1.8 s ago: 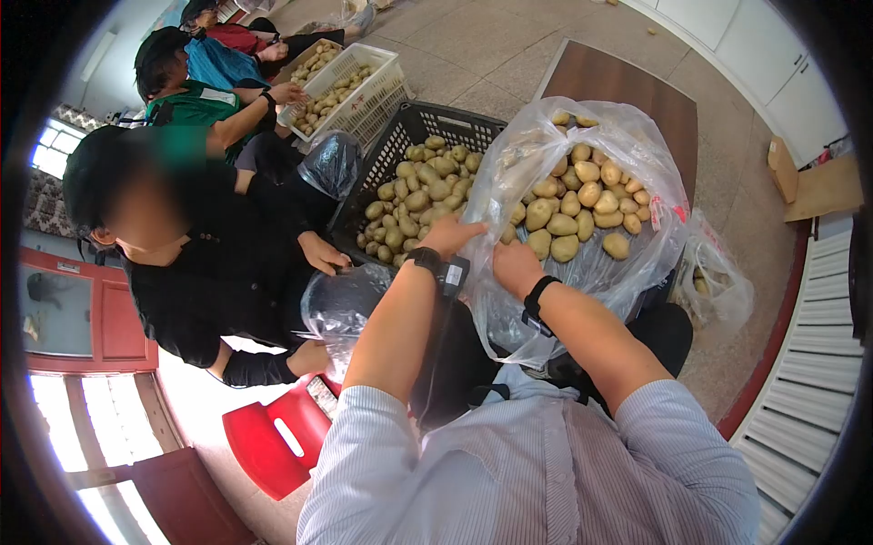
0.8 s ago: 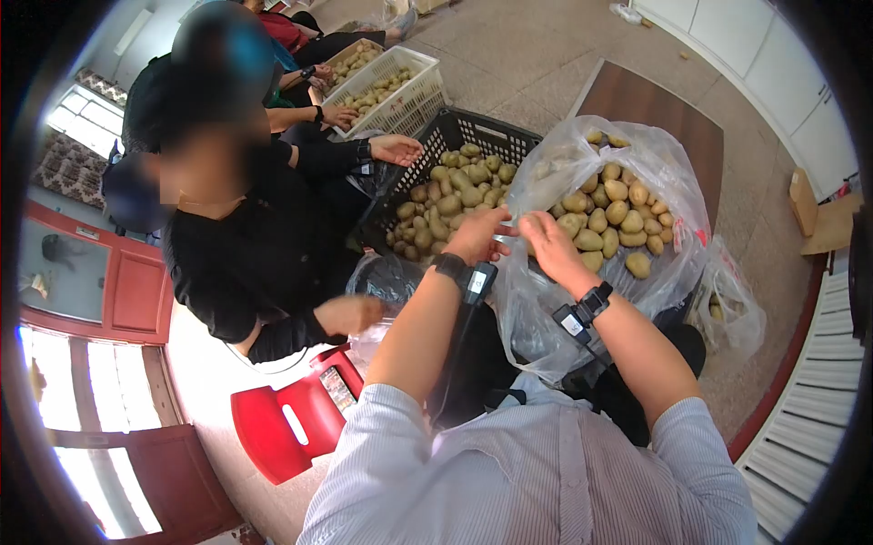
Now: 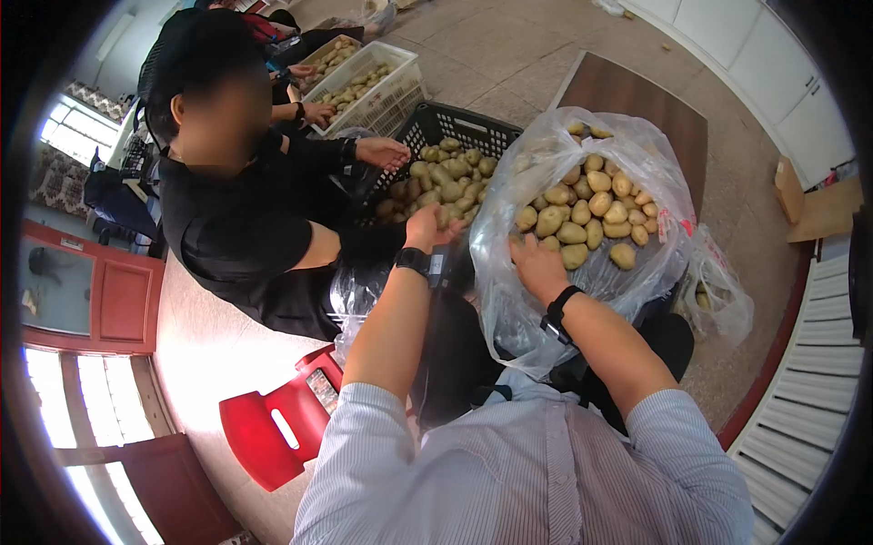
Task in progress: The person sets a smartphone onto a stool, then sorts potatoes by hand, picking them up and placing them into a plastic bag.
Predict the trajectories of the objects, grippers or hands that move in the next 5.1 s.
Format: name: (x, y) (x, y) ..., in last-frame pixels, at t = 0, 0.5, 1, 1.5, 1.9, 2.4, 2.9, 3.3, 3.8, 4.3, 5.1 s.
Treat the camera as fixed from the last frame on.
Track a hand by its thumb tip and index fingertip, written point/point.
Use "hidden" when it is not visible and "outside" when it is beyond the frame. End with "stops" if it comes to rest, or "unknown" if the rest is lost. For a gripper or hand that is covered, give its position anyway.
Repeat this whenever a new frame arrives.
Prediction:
large oblong potato: (520, 243) (528, 261) (552, 250) (491, 237) (482, 225) (436, 218) hidden hidden hidden hidden hidden
yellow potato: (548, 247) (548, 247) (548, 247) (548, 247) (548, 247) (551, 252) (558, 262) (560, 264) (496, 232) (459, 209) hidden
yellow potato: (548, 221) (548, 221) (548, 221) (548, 221) (548, 221) (548, 221) (548, 221) (548, 221) (548, 221) (543, 231) (560, 249)
left hand: (434, 203)/(439, 207) (427, 203)/(430, 206) (460, 200)/(468, 209) (489, 208)/(495, 223) (474, 206)/(478, 210) (419, 203)/(425, 210) (435, 218)/(440, 215) (463, 205)/(466, 206) (495, 204)/(502, 222) (464, 203)/(461, 203) (424, 212)/(432, 213)
right hand: (525, 260)/(512, 245) (534, 281)/(529, 253) (560, 250)/(554, 239) (504, 244)/(503, 232) (528, 255)/(529, 235) (552, 269)/(549, 257) (561, 275)/(560, 269) (554, 275)/(562, 261) (508, 222)/(512, 221) (549, 243)/(544, 225) (554, 271)/(552, 257)

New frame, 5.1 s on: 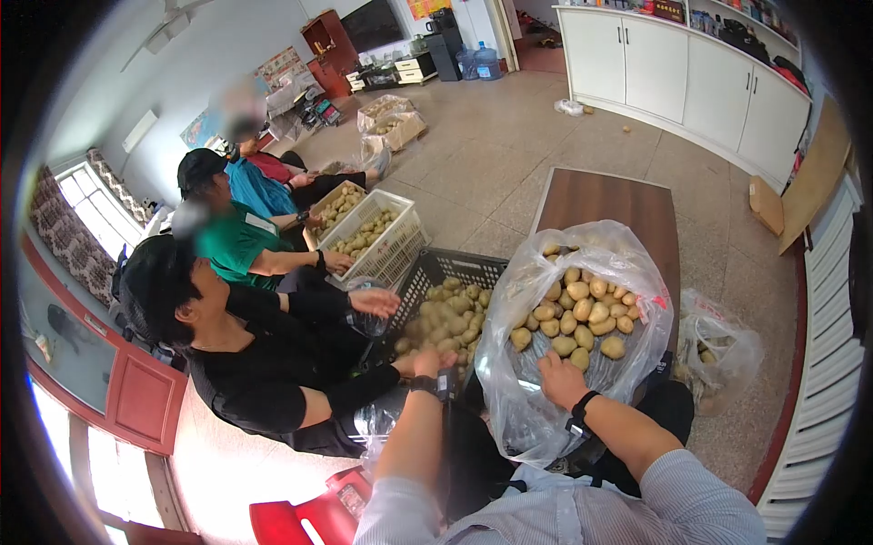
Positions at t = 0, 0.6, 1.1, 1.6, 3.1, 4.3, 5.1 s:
yellow potato: (551, 357) (550, 349) (497, 350) (468, 340) hidden hidden hidden
yellow potato: (563, 345) (563, 345) (563, 345) (562, 344) (491, 351) (463, 343) (447, 343)
left hand: (434, 345)/(441, 346) (463, 332)/(469, 339) (489, 333)/(499, 344) (456, 329)/(466, 331) (484, 332)/(497, 343) (452, 328)/(463, 334) (434, 336)/(440, 339)
right hand: (548, 377)/(544, 366) (546, 361)/(549, 340) (501, 346)/(507, 334) (554, 354)/(553, 346) (499, 351)/(505, 341) outside (561, 509)/(544, 500)

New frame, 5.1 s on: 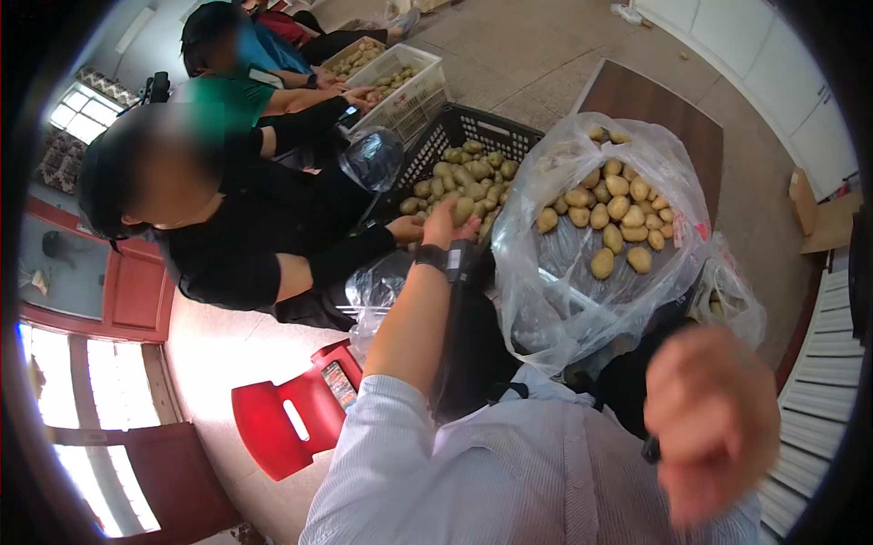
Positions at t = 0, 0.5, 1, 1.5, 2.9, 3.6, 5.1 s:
yellow potato: (602, 263) (605, 264) (595, 267) (541, 233) (462, 216) hidden hidden
yellow potato: (612, 237) (612, 237) (612, 237) (612, 237) (600, 227) (584, 255) (455, 219)
elongated yellow potato: (634, 233) (634, 233) (634, 233) (634, 233) (634, 233) (634, 233) (622, 259)
left hand: (451, 198)/(456, 203) (444, 205)/(448, 207) (450, 207)/(452, 208) (508, 205)/(513, 215) (450, 213)/(453, 215) (463, 203)/(466, 204) (455, 208)/(459, 217)
right hand: (641, 486)/(644, 483) (607, 277)/(607, 252) (596, 278)/(594, 259) (546, 228)/(544, 230) (603, 245)/(600, 234) (586, 267)/(583, 250) (610, 274)/(607, 256)

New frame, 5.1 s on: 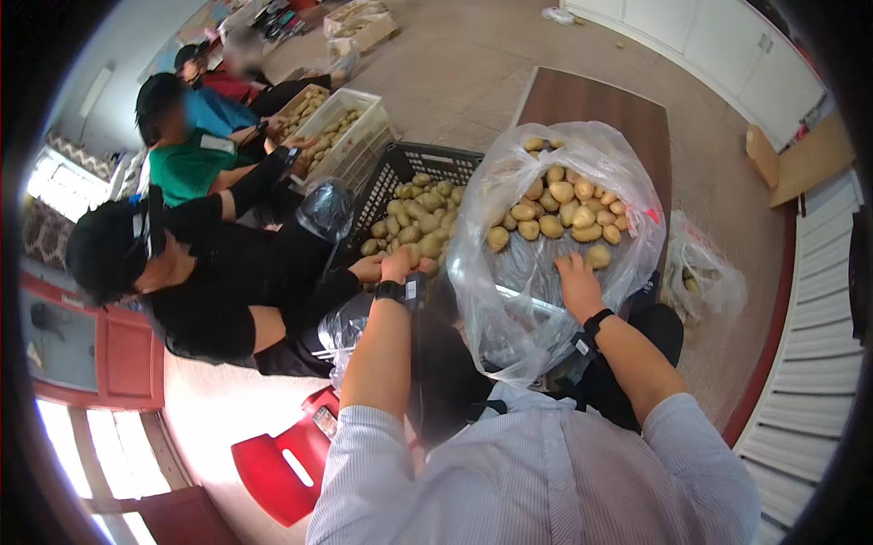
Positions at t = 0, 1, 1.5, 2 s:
elongated yellow potato: (572, 262) (464, 249) hidden hidden
round yellow potato: (597, 256) (597, 256) (607, 245) (570, 257)
left hand: (408, 243)/(413, 251) (453, 231)/(470, 245) (414, 233)/(424, 241) (413, 244)/(410, 244)
right hand: (567, 278)/(561, 261) (476, 249)/(473, 242) (589, 257)/(594, 242) (564, 267)/(574, 253)

